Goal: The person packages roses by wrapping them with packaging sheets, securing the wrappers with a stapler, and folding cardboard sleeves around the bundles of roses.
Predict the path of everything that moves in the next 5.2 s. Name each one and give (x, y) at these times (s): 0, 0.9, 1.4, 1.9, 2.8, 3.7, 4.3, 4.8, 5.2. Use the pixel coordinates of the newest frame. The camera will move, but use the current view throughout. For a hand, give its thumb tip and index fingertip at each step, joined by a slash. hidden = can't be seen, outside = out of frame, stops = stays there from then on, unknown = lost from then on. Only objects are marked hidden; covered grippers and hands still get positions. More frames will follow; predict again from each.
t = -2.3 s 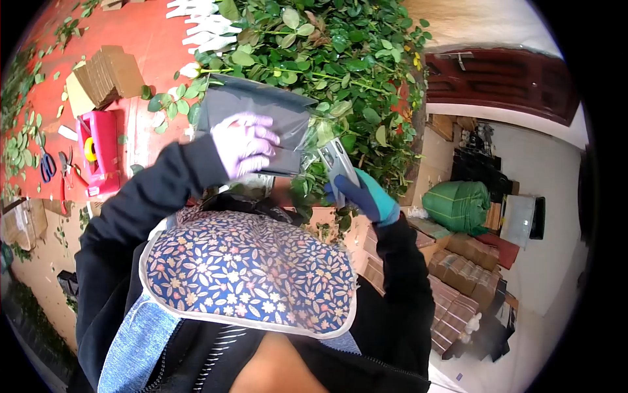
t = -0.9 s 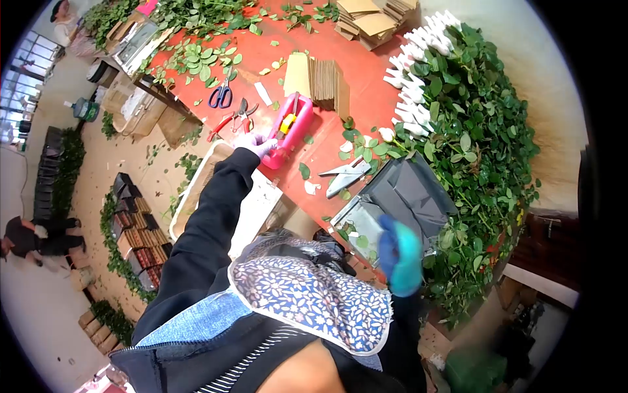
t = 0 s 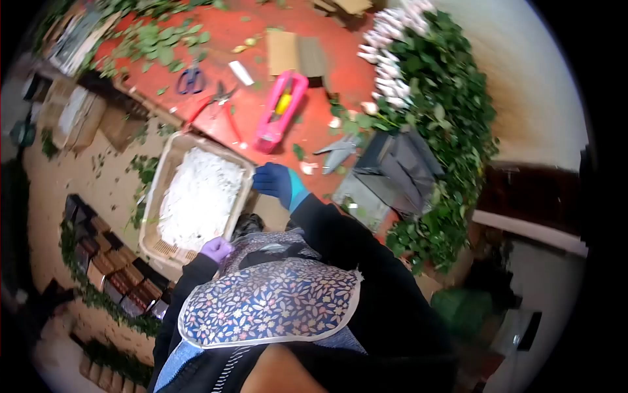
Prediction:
rose bundle in black wrapper: (404, 175) (385, 169) (386, 167) (386, 167) (399, 175) (459, 215) (459, 215) (459, 215) (469, 207)
strip of clear tape: (238, 208) (416, 194) hidden hidden hidden hidden hidden hidden hidden
strip of clear tape: hidden hidden hidden hidden hidden hidden (320, 211) (415, 211) (452, 196)
left hand: (231, 246)/(230, 250) (425, 234)/(421, 235) (404, 241)/(402, 245) (411, 244)/(408, 247) (373, 210)/(364, 207) (286, 137)/(275, 131) (315, 224)/(318, 224) (398, 226)/(398, 205) (438, 200)/(437, 186)
right hand: (269, 165)/(259, 170) (409, 177)/(404, 176) (439, 181)/(435, 174) (407, 243)/(405, 238) (406, 239)/(404, 230) (400, 263)/(396, 248) (341, 185)/(323, 185) (442, 212)/(439, 203) (462, 201)/(464, 196)

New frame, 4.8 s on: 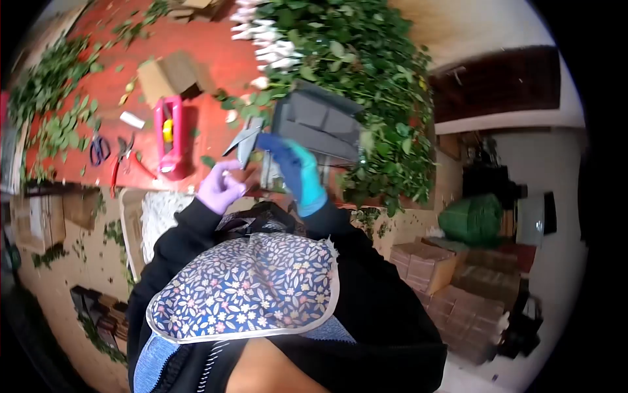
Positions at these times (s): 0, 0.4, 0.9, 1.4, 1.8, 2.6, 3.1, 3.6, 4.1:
rose bundle in black wrapper: (322, 126) (337, 117) (352, 124) (337, 131) (380, 157) (204, 270) (208, 352) (203, 340) (203, 340)
strip of clear tape: (250, 162) (330, 119) hidden hidden hidden hidden hidden hidden hidden
left hand: (245, 186)/(241, 165) (310, 133)/(301, 120) (336, 150)/(345, 128) (315, 123)/(306, 107) (382, 184)/(355, 125) (257, 337)/(203, 347) (220, 363)/(219, 360) (217, 334)/(219, 326) (243, 324)/(249, 324)
right hand: (281, 145)/(270, 138) (349, 117)/(350, 110) (359, 180)/(353, 172) (373, 171)/(363, 156) (388, 180)/(382, 169) (178, 216)/(173, 212) (191, 364)/(191, 361) (212, 332)/(210, 325) (256, 267)/(263, 254)

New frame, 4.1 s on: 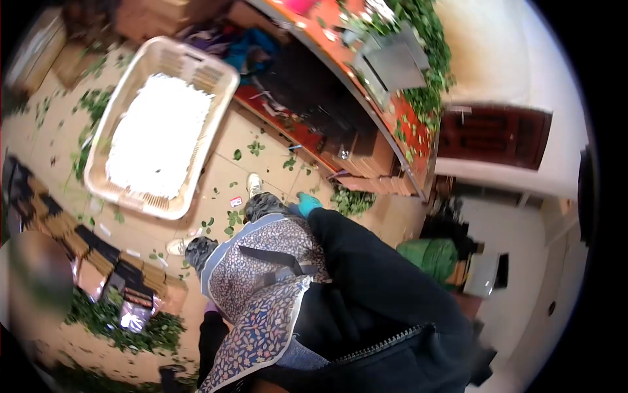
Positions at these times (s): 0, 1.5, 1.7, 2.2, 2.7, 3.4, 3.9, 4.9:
large corrugated cardboard sheet: hidden (322, 179) (344, 171) (438, 71) (406, 58) (395, 66) (389, 67) (391, 70)
small cardboard card: hidden hidden hidden hidden hidden hidden outside (378, 54)
left hand: (210, 296)/(217, 299) (317, 180)/(312, 175) (349, 164)/(347, 162) (426, 65)/(420, 46) (398, 31)/(393, 43) (383, 54)/(373, 59) outside (365, 57)/(357, 53)
right hand: (289, 205)/(299, 194) (318, 204)/(316, 191) (338, 183)/(340, 176) (431, 65)/(430, 57) (393, 68)/(387, 57) (390, 67)/(386, 51) (385, 68)/(383, 52) (395, 64)/(390, 53)

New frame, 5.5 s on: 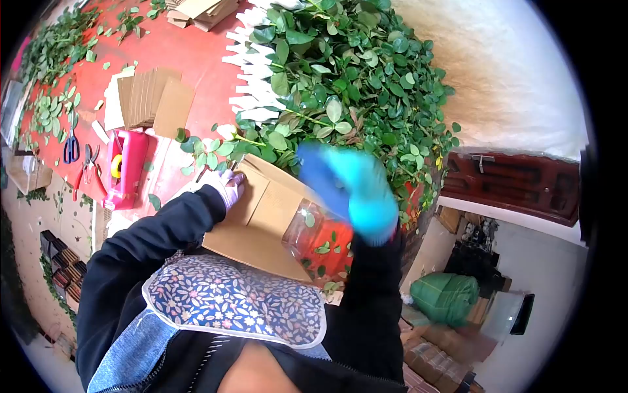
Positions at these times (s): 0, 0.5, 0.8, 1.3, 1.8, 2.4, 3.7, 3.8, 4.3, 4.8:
small cardboard card: (247, 196) (259, 194) (262, 200) (255, 200) (255, 197) (247, 197) (243, 200) (243, 201) stops
bunch of roses with white bud sleeves: (299, 118) (446, 102) (328, 107) (446, 103) (364, 86) (354, 87) (468, 171) (487, 152) (405, 168) (290, 235)
left hand: (240, 190)/(241, 179) (234, 205)/(242, 187) (230, 205)/(238, 187) (240, 206)/(243, 190) (248, 197)/(246, 185) (248, 197)/(245, 188) (242, 193)/(243, 183) (240, 191)/(241, 182) (233, 192)/(240, 183) (227, 185)/(241, 172)
right hand: (307, 176)/(304, 158) (422, 102)/(425, 98) (340, 126)/(340, 114) (435, 120)/(433, 100) (374, 112)/(366, 91) (369, 111)/(376, 100) (478, 181)/(482, 171) (472, 174)/(475, 165) (413, 197)/(417, 189) (320, 255)/(317, 248)

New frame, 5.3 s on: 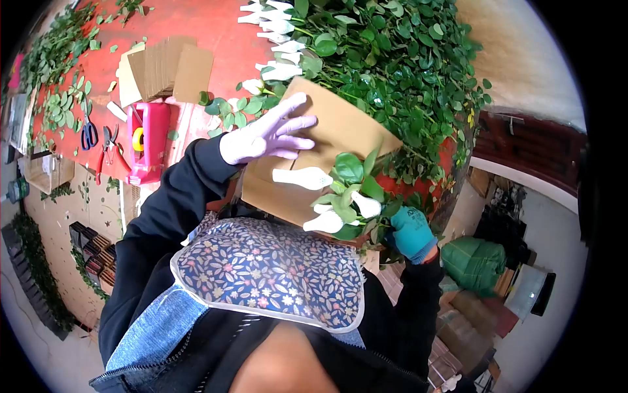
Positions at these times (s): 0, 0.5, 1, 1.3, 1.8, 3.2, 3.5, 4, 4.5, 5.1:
large corrugated cardboard sheet: (309, 162) (303, 181) stops
bunch of roses with white bud sleeves: (351, 201) (327, 188) (304, 176) (307, 169) (303, 164) (331, 185) (309, 173) (309, 174) (299, 171) (303, 170)
left hand: (262, 140)/(305, 107) (273, 169)/(288, 161) (261, 181)/(274, 177) (268, 174)/(287, 155) (274, 167)/(286, 146) (265, 176)/(279, 161) (269, 176)/(278, 157) (266, 174)/(268, 158) (262, 167)/(267, 162) (272, 165)/(284, 149)
right hand: (386, 232)/(385, 222) (360, 207)/(359, 199) (321, 192)/(326, 185) (332, 189)/(335, 178) (325, 169)/(326, 151) (378, 196)/(369, 170) (345, 178)/(345, 146) (332, 175)/(334, 149) (319, 172)/(311, 154) (323, 169)/(319, 153)

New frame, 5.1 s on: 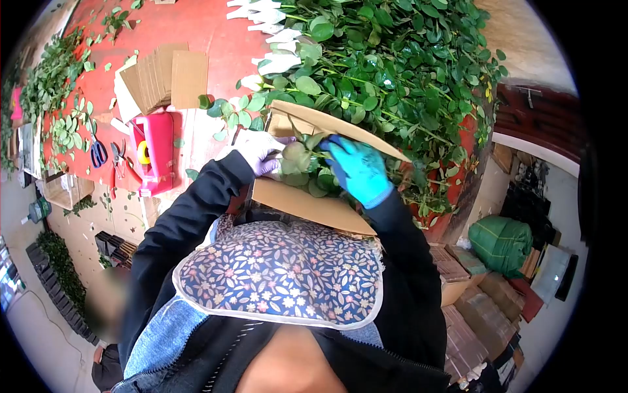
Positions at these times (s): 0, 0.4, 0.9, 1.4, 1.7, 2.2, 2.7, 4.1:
bunch of roses with white bud sleeves: (312, 165) (319, 165) (320, 165) (320, 163) (325, 166) (316, 165) (315, 164) (327, 171)
left hand: (279, 162)/(290, 144) (275, 164)/(294, 150) (269, 166)/(279, 150) (276, 157)/(290, 127) (272, 158)/(284, 139) (276, 157)/(292, 143) stops
right hand: (332, 162)/(326, 145) (346, 159)/(339, 146) (360, 167)/(355, 145) (349, 179)/(342, 162) (352, 172)/(345, 160) (344, 176)/(337, 167) (333, 180)/(333, 166) (547, 212)/(552, 183)

